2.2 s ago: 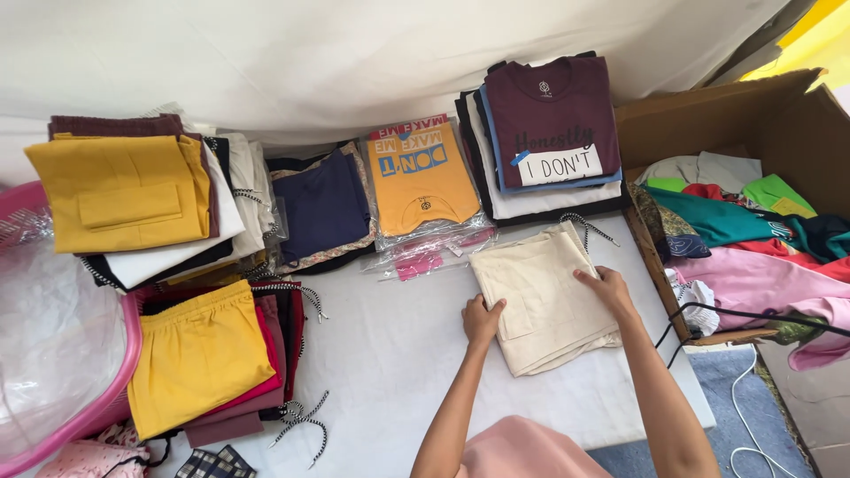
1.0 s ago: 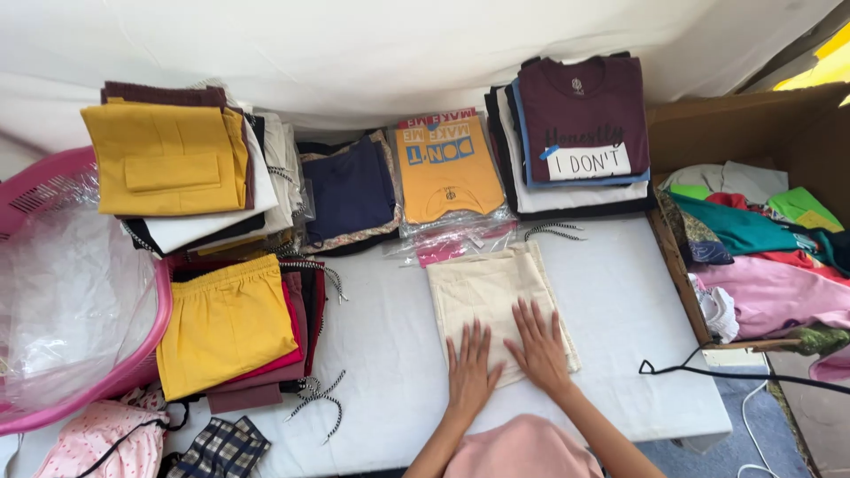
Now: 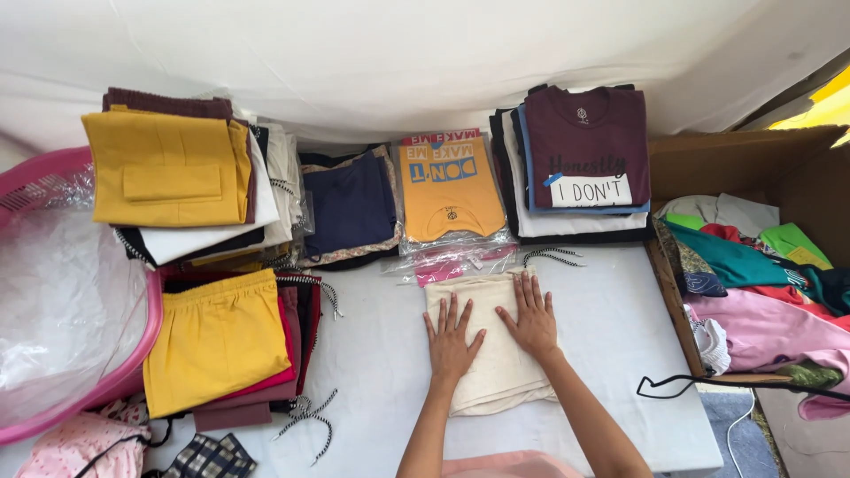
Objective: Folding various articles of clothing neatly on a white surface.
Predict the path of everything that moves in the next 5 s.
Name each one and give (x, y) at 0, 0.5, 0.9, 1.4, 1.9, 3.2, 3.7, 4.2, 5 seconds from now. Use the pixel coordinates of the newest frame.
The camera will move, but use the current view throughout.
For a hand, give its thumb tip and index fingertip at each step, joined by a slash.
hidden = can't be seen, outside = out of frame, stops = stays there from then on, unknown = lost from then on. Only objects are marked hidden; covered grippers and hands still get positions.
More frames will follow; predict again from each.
cream folded shorts: (489, 343) (489, 343) (493, 337) (498, 332) (496, 352) (541, 340) (538, 355) (546, 379) (503, 375)
left hand: (484, 331)/(470, 299) (482, 331)/(465, 300) (449, 370)/(416, 352) (461, 343)/(436, 333) (463, 367)/(429, 347) (557, 408)/(562, 373) (519, 424)/(476, 387) (510, 411)/(497, 390) (546, 416)/(537, 384)
right hand: (497, 308)/(519, 274) (529, 365)/(543, 332) (553, 349)/(580, 337) (532, 330)/(554, 313) (539, 357)/(569, 341) (558, 358)/(535, 350) (537, 386)/(523, 381) (534, 388)/(515, 387) (533, 371)/(505, 382)

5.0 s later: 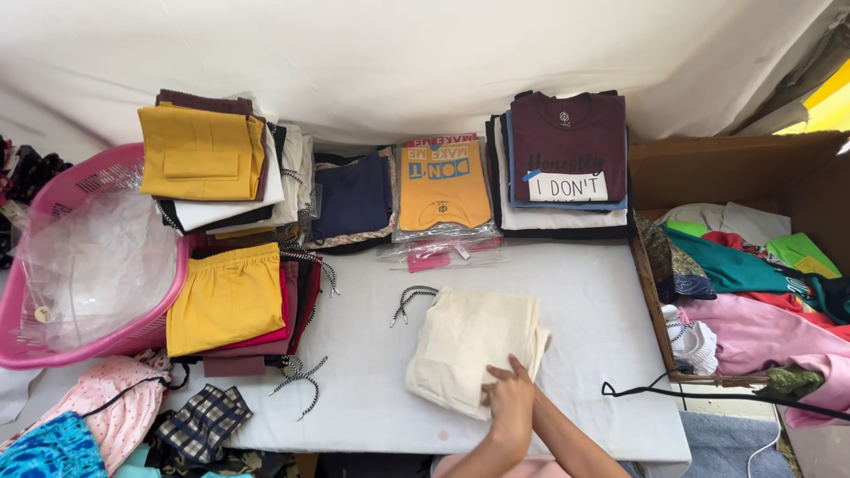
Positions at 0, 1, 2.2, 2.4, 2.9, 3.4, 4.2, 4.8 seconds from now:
cream folded shorts: (475, 349) (450, 372) (260, 301) (243, 299) (198, 147) (220, 152) (215, 149) (220, 156)
left hand: (507, 385)/(501, 356) (418, 397)/(407, 384) (199, 329)/(190, 329) (177, 318)/(156, 307) (153, 199)/(131, 207) (243, 137)/(207, 110) (240, 166)/(207, 137) (286, 229)/(259, 199)
right hand: (509, 352)/(482, 360) (481, 353)/(456, 364) (286, 270)/(300, 259) (271, 268)/(282, 257) (238, 121)/(272, 97) (366, 249)/(374, 231) (450, 319)/(452, 312) (461, 344)/(461, 339)

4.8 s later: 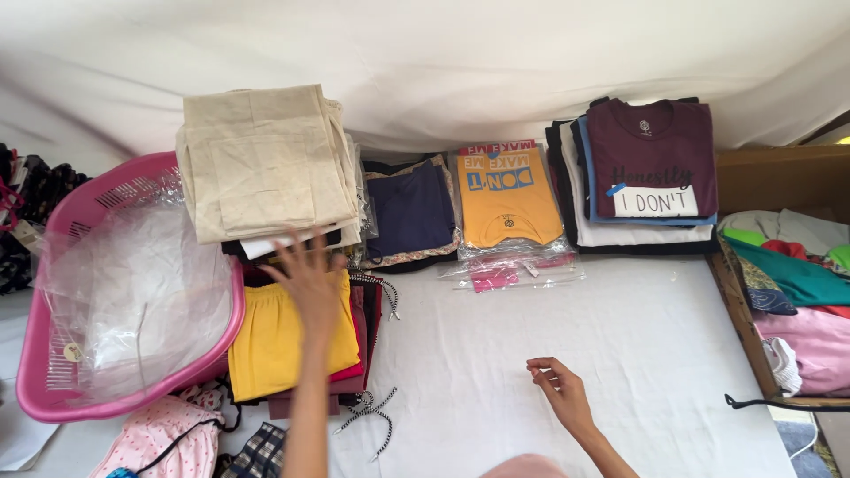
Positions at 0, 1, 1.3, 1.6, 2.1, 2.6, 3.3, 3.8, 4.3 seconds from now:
teal sweatshirt with orange stripe: (790, 275) (790, 275) (790, 275) (790, 275) (790, 275) (790, 275) (849, 262) (616, 354) (546, 378)
left hand: (344, 254)/(315, 223) (665, 440)/(637, 397) (664, 378)/(641, 346) (655, 366)/(640, 338) (651, 366)/(636, 339) (659, 367)/(644, 340) (688, 366)/(632, 331) (515, 367)/(510, 351) (491, 364)/(478, 343)
right hand: (533, 371)/(530, 364) (782, 346)/(838, 334) outside (816, 301)/(841, 307) (753, 298)/(758, 289) (837, 285)/(825, 280) outside (750, 288)/(720, 247) (560, 393)/(588, 342)

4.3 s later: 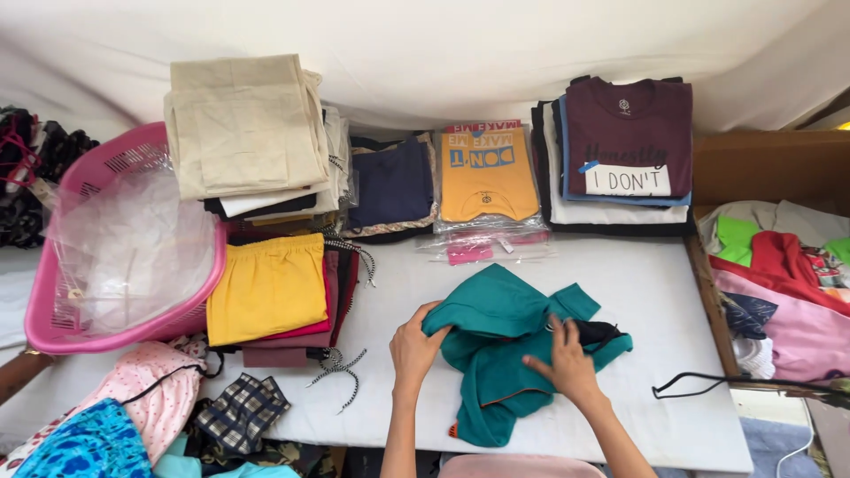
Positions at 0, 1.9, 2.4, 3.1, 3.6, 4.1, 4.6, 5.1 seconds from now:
teal sweatshirt with orange stripe: (511, 345) (468, 136) (548, 339) (547, 343) (539, 309) (531, 307) (512, 207) (540, 219)
left hand: (451, 323)/(441, 304) outside (625, 332)/(633, 310) (496, 445)/(483, 414) (392, 336)/(407, 339) (409, 353)/(398, 338) (277, 101)/(293, 101) (357, 329)/(355, 318)
right hand: (524, 360)/(556, 315) outside (691, 364)/(692, 363) (662, 328)/(672, 328) (702, 309)/(716, 302) (698, 302)/(711, 300) (744, 95)/(762, 85) (696, 280)/(715, 261)

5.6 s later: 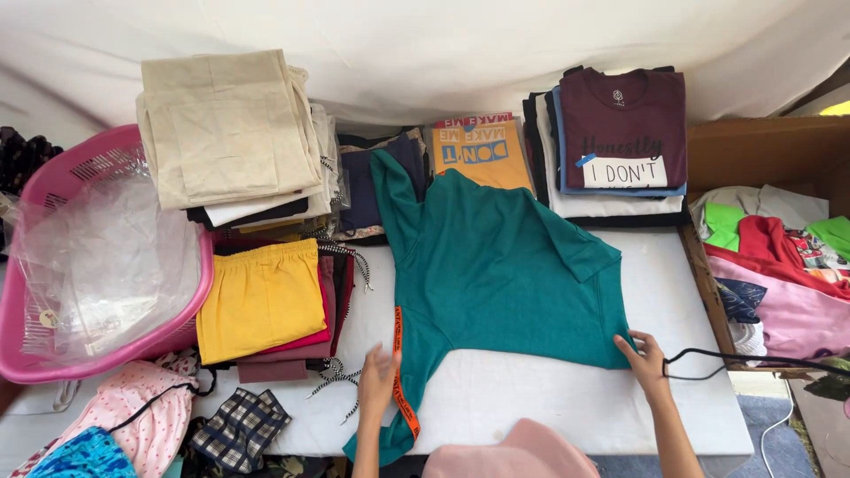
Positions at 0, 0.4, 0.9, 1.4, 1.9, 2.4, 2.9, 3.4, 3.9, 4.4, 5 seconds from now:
teal sweatshirt with orange stripe: (505, 276) (502, 272) (508, 302) (510, 319) (509, 323) (511, 305) (507, 306) (510, 306) (514, 294) stops
left hand: (399, 355)/(380, 347) (392, 323)/(391, 333) (411, 362)/(390, 358) (404, 368)/(397, 376) (386, 280)/(359, 278) (436, 295)/(419, 271) (439, 397)/(426, 359) (394, 443)/(392, 441) (370, 332)/(369, 327) (428, 382)/(414, 372) (410, 336)/(406, 337)
right hand: (617, 340)/(627, 331) (653, 325)/(669, 308) (637, 349)/(642, 345) (651, 348)/(662, 338) (594, 276)/(601, 256) (559, 291)/(579, 260) (600, 348)/(612, 320) (658, 362)/(678, 351) (669, 332)/(661, 321) (635, 331)/(650, 328) (636, 330)/(654, 336)

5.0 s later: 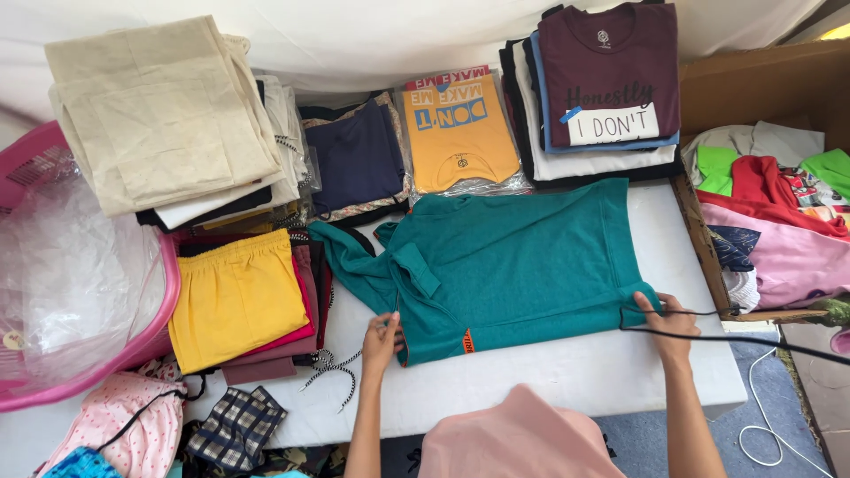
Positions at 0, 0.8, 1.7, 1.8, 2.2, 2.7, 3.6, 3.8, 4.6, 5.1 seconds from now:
left hand: (403, 322)/(399, 323) (393, 305)/(371, 297) (431, 341)/(414, 325) (442, 344)/(419, 321) (418, 339)/(411, 318) (429, 336)/(419, 313) (417, 334)/(420, 319) (411, 335)/(406, 319) (480, 311)/(466, 283) (454, 332)/(441, 301)
right hand: (634, 296)/(652, 300) (640, 296)/(659, 283) (499, 291)/(511, 264) (444, 293)/(459, 253) (492, 243)/(472, 225) (589, 277)/(580, 245) (595, 292)/(586, 283) (597, 306)/(583, 289) (622, 293)/(645, 274) (525, 302)/(534, 271)

